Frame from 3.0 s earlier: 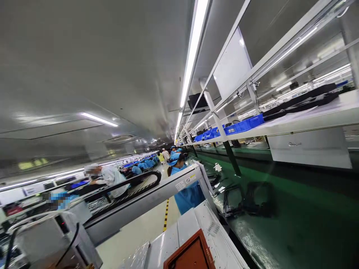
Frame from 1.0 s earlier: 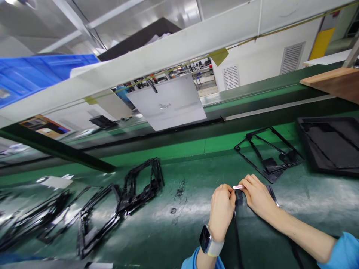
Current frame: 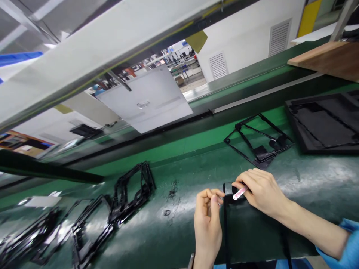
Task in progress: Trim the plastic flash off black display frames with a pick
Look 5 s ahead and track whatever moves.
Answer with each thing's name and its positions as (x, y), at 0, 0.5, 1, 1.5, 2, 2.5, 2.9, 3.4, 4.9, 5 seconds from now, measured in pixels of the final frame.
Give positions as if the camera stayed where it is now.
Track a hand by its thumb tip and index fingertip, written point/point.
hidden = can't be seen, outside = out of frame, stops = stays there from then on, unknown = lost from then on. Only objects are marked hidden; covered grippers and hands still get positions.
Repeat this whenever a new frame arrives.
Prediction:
pink pick tool: (240, 193) (241, 190) (241, 189) (240, 189) (240, 187) (239, 191) (240, 191) (240, 190) (238, 201) (238, 201)
left hand: (213, 194)/(215, 199) (222, 210)/(221, 211) (215, 217)/(221, 224) (214, 207)/(216, 218) (221, 219)/(225, 226) (217, 217)/(223, 227) (205, 214)/(210, 232) (172, 189)/(173, 191) (231, 228)/(225, 201) (231, 227)/(223, 200)
right hand: (236, 181)/(241, 188) (239, 178)/(243, 186) (239, 178)/(242, 186) (238, 177)/(243, 186) (239, 176)/(244, 186) (237, 180)/(242, 188) (238, 180)/(243, 188) (238, 180)/(245, 188) (232, 211)/(232, 213) (231, 212)/(231, 215)

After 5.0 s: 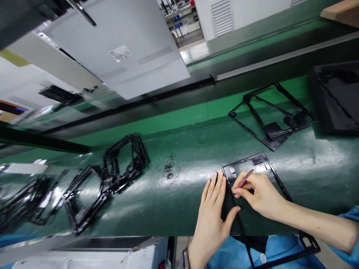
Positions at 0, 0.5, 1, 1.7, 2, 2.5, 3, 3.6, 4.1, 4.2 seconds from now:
black display frame: (265, 207) (264, 207) (265, 207) (264, 207) (266, 208) (265, 218) stops
pink pick tool: (243, 180) (241, 184) (242, 184) (241, 185) (231, 164) (235, 165) stops
left hand: (233, 203)/(227, 178) (232, 203)/(227, 177) (232, 202)/(227, 177) (232, 202)/(227, 177) (233, 200)/(231, 179) (228, 194)/(231, 195) (227, 192)/(231, 199) (222, 200)/(226, 203) (228, 194)/(231, 200) (228, 195)/(231, 202)
right hand: (235, 190)/(235, 193) (236, 189)/(233, 194) (237, 189)/(234, 194) (235, 190)/(234, 194) (239, 165)/(232, 171) (243, 161)/(239, 166) stops

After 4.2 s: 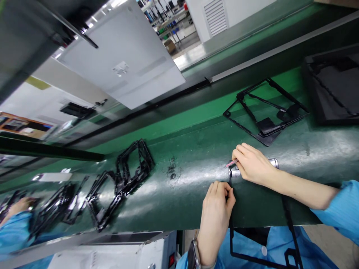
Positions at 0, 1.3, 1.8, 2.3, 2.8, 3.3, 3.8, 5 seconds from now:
black display frame: (261, 211) (261, 211) (262, 212) (261, 212) (259, 212) (259, 206) (256, 202) (256, 202)
pink pick tool: (232, 164) (230, 166) (230, 166) (230, 167) (230, 166) (233, 169) (229, 174) (229, 175)
left hand: (226, 191)/(229, 197) (223, 199)/(226, 204) (228, 194)/(232, 196) (229, 219)/(230, 227) (222, 213)/(224, 208) (224, 191)/(228, 195) (214, 202)/(217, 210) (216, 205)/(220, 212)
right hand: (239, 159)/(236, 164) (238, 161)/(235, 165) (239, 161)/(235, 166) (239, 161)/(235, 166) (239, 161)/(235, 166) (238, 161)/(230, 160) (235, 168)/(233, 172) (236, 168)/(233, 172)

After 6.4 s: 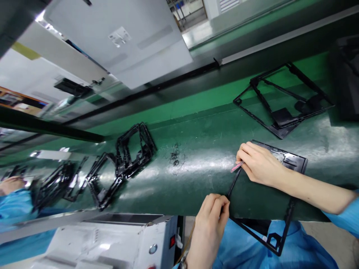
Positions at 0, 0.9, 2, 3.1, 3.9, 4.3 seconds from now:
pink pick tool: (236, 167) (236, 167) (236, 172) (235, 191) stops
left hand: (224, 204)/(229, 207) (224, 202)/(225, 204) (223, 204)/(229, 201) (222, 201)/(226, 205) (222, 202)/(227, 203) (219, 206)/(229, 199)
right hand: (244, 159)/(241, 165) (244, 159)/(240, 164) (241, 166)/(238, 169) (237, 181)/(237, 184) stops

